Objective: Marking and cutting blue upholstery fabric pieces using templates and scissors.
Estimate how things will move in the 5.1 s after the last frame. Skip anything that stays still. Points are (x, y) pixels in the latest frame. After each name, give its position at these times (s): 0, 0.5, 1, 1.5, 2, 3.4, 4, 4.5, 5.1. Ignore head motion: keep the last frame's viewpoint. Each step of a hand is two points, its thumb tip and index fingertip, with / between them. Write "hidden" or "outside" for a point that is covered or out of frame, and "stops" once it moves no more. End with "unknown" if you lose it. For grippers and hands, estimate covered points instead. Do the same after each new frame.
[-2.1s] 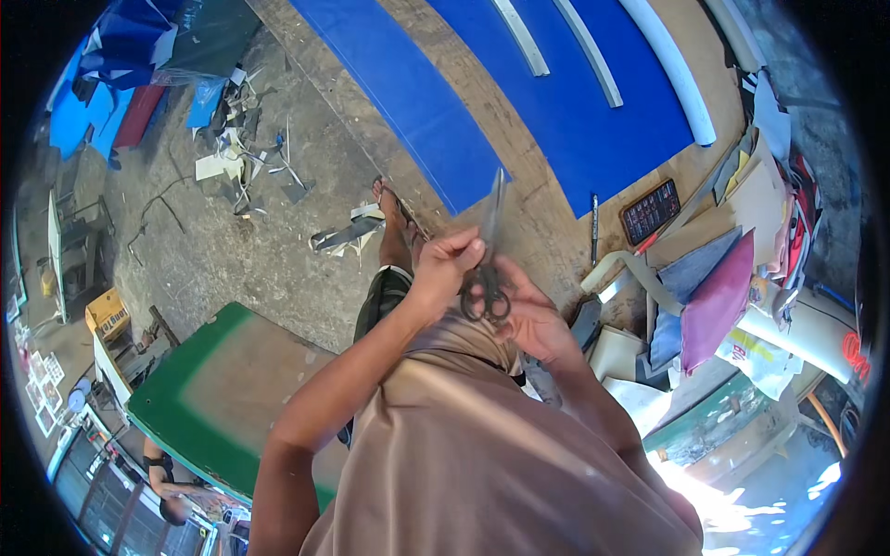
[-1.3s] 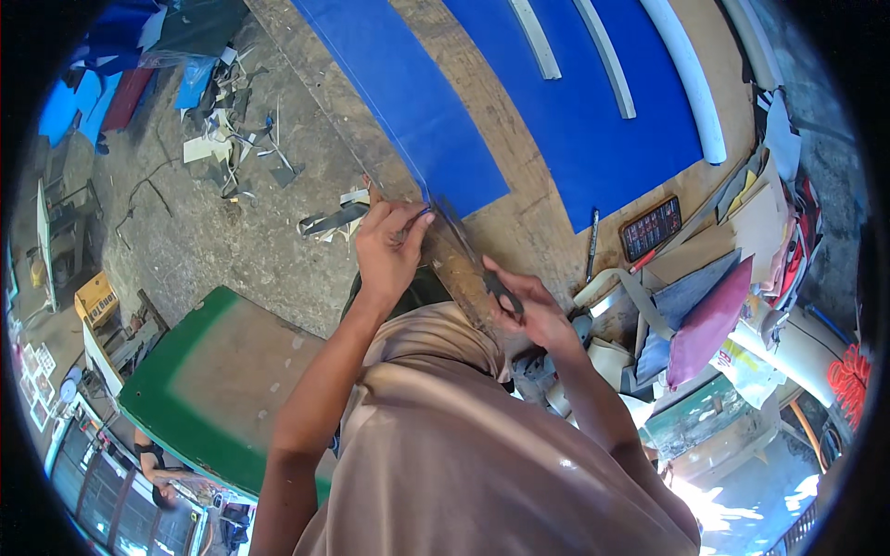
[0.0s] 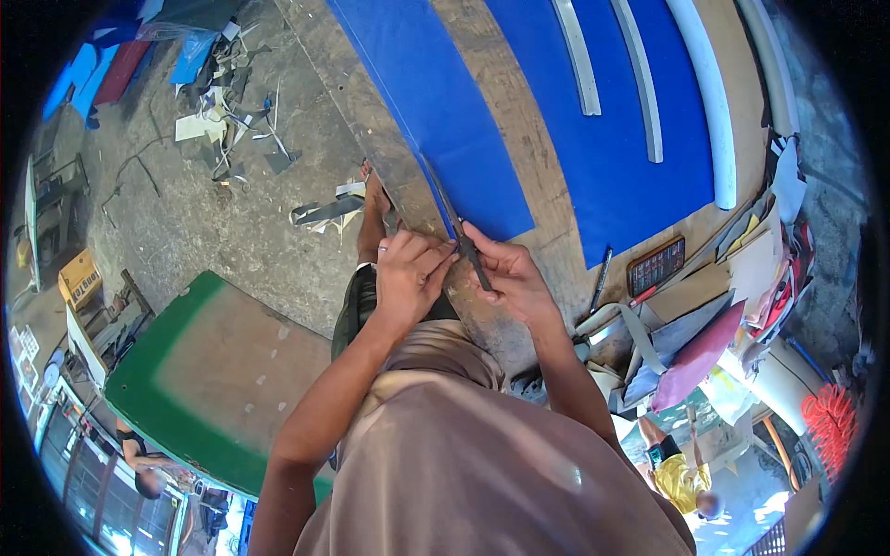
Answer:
black-handled scissors: (458, 227) (446, 199) (422, 146) (409, 114) (392, 85) (348, 12) outside outside outside
long blue fabric strip: (438, 108) (434, 98) (415, 75) (402, 50) (390, 24) outside outside outside outside
left hand: (451, 260)/(452, 247) (450, 270)/(455, 257) (448, 282)/(459, 263) (451, 286)/(460, 270) (453, 293)/(464, 275) (452, 308)/(465, 296) (457, 310)/(466, 300) (457, 314)/(473, 305) (459, 306)/(465, 298)
right hand: (472, 274)/(462, 225) (459, 243)/(448, 192) (439, 196)/(430, 146) (423, 164)/(419, 113) (403, 129)/(399, 86) (356, 45)/(354, 12) (343, 18)/outside outside outside

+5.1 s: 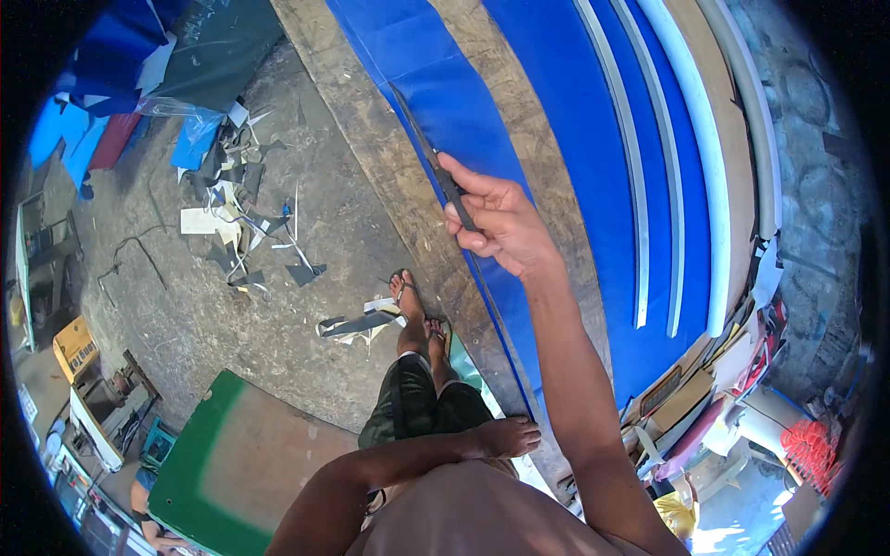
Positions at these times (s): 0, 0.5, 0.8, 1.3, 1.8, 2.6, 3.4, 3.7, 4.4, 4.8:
black-handled scissors: (434, 164) (458, 178) (563, 295) (305, 174) (308, 160) (324, 130) (337, 127) (347, 124) (373, 108) (475, 206)
long blue fabric strip: (445, 108) (448, 117) (475, 157) (392, 34) (406, 60) (407, 62) (406, 66) (405, 70) (400, 65) outside
left hand: (528, 449)/(532, 442) (537, 442)/(546, 434) (498, 404)/(494, 389) (381, 38)/(422, 24) (376, 49)/(419, 27) (375, 49)/(422, 26) (374, 50)/(420, 25) (372, 51)/(418, 26) (370, 52)/(419, 25) (351, 70)/(387, 57)
right hand: (456, 214)/(441, 159) (474, 214)/(459, 169) (571, 337)/(563, 282) (293, 235)/(311, 186) (259, 184)/(314, 163) (267, 148)/(330, 137) (281, 144)/(340, 131) (288, 142)/(350, 128) (317, 122)/(377, 114) (382, 216)/(480, 221)

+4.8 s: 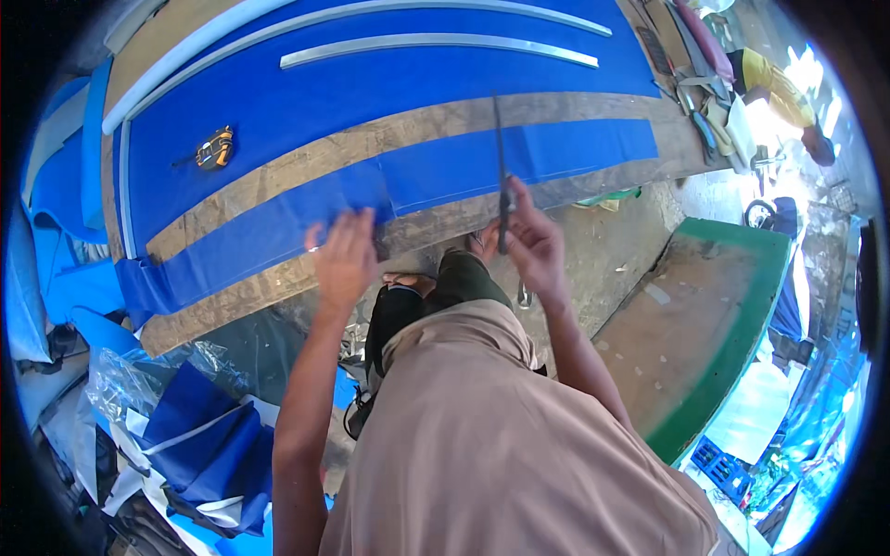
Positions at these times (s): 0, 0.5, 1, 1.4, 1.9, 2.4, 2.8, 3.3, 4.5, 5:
black-handled scissors: (502, 181) (473, 141) (529, 185) (516, 176) (507, 174) (516, 162) (573, 81) (594, 72) (606, 80) (606, 80)
blue fabric piece with white backing: (526, 153) (556, 150) (566, 145) (559, 133) (557, 131) (536, 151) (539, 192) (548, 174) (679, 116) (520, 47)
thin blue fabric trimming: hidden hidden (459, 203) (475, 202) (477, 197) (483, 222) (448, 294) hidden hidden hidden
left hand: (366, 239)/(366, 212) (394, 214)/(380, 210) (415, 206)/(402, 188) (430, 204)/(414, 182) (433, 200)/(415, 180) (424, 256)/(410, 235) (393, 331)/(390, 318) (471, 231)/(457, 238) (472, 204)/(434, 199) (290, 263)/(283, 265)
right hand: (496, 236)/(511, 179) (506, 170)/(479, 133) (571, 187)/(528, 180) (550, 175)/(505, 175) (549, 177)/(497, 172) (554, 170)/(507, 156) (589, 108)/(573, 89) (613, 99)/(599, 88) (768, 79)/(749, 63) (507, 52)/(513, 20)

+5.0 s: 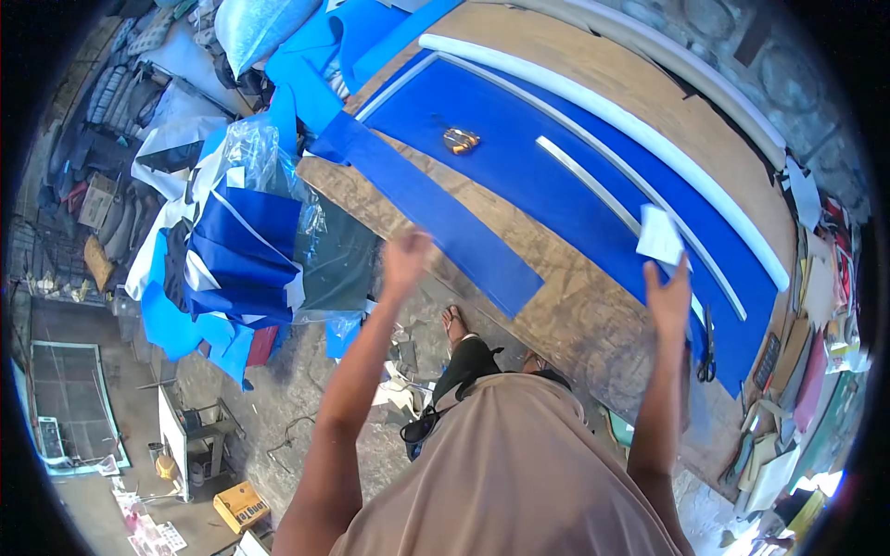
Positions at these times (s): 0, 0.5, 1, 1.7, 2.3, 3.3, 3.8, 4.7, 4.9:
long blue fabric strip: (424, 206) (397, 180) (380, 158) (495, 216) (590, 326) (558, 300) (553, 293) (521, 267) (526, 261)
blue fabric piece with white backing: (670, 271) (674, 298) (674, 298) (674, 298) (674, 298) (717, 286) (578, 331) (563, 318) (557, 316)
left hand: (425, 239)/(421, 235) (305, 159)/(300, 164) (299, 155)/(300, 159) (305, 165)/(295, 162) (426, 228)/(427, 203) (513, 282)/(507, 245) (499, 240)/(495, 225) (532, 280)/(534, 251) (534, 283)/(537, 264)
right hand: (651, 263)/(677, 247) (523, 305)/(537, 286) (608, 354)/(654, 346) (740, 477)/(746, 468) (683, 434)/(689, 433) (737, 277)/(745, 273) (586, 374)/(590, 358) (600, 320)/(621, 308) (582, 305)/(599, 287)

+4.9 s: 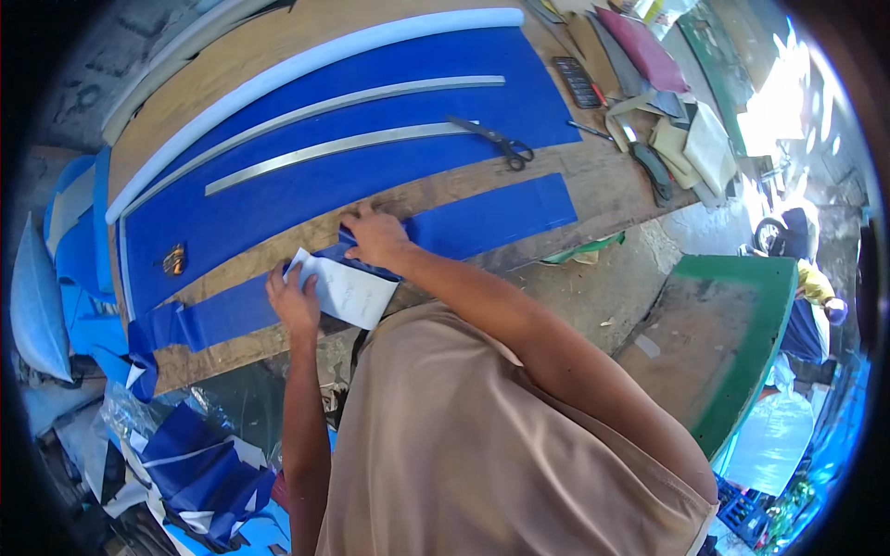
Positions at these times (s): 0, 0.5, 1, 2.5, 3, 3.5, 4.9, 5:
blue fabric piece with white backing: (355, 275) (418, 217) (434, 240) stops
left hand: (312, 278)/(297, 265) (295, 277)/(275, 266) (283, 289)/(262, 280) (328, 270)/(323, 254) (403, 257)/(390, 245) (402, 254)/(386, 232) (308, 283)/(272, 282) (333, 277)/(303, 265)
right hand: (351, 250)/(348, 222) (563, 186)/(560, 176) (561, 192)/(572, 180) (541, 200)/(546, 189) (520, 221)/(519, 196) (522, 219)/(520, 194) (520, 218)/(517, 197) (514, 225)/(511, 204)

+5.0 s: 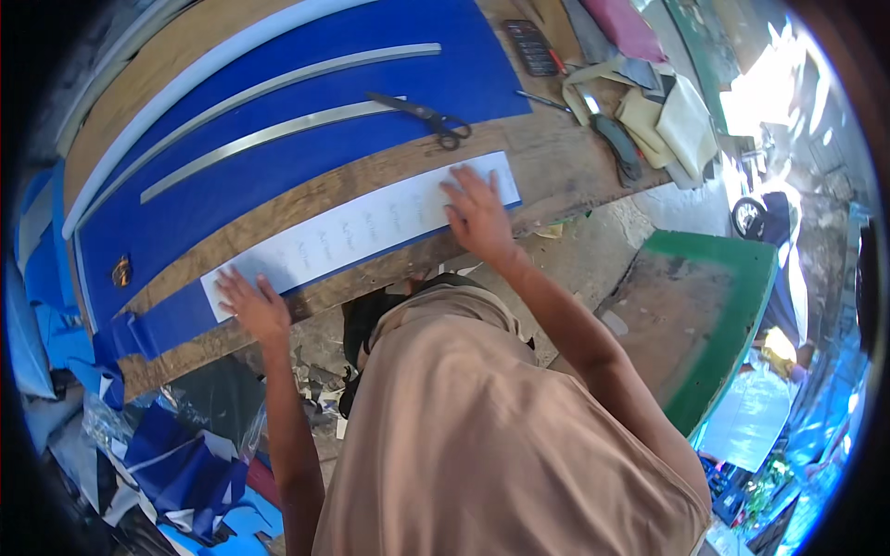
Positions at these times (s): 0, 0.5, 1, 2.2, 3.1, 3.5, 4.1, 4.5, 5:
dark brake pad weight: (616, 145) (616, 145) (616, 145) (609, 136) (464, 188) stops
dark brake pad weight: hidden hidden hidden hidden (614, 137) (618, 138) (532, 152) (122, 395) (131, 377)
left hand: (264, 275)/(234, 266) (418, 220)/(415, 198) (442, 212)/(434, 183) (451, 378)/(486, 403) outside (323, 274)/(317, 255) (250, 297)/(224, 282) (251, 294)/(226, 279) (214, 317)/(196, 299)
right hand: (449, 211)/(445, 188) (486, 214)/(490, 199) (499, 215)/(511, 200) (611, 152)/(623, 139) (486, 197)/(481, 174) (612, 149)/(632, 138) (554, 165)/(567, 141) (317, 285)/(293, 267) (282, 283)/(259, 272)

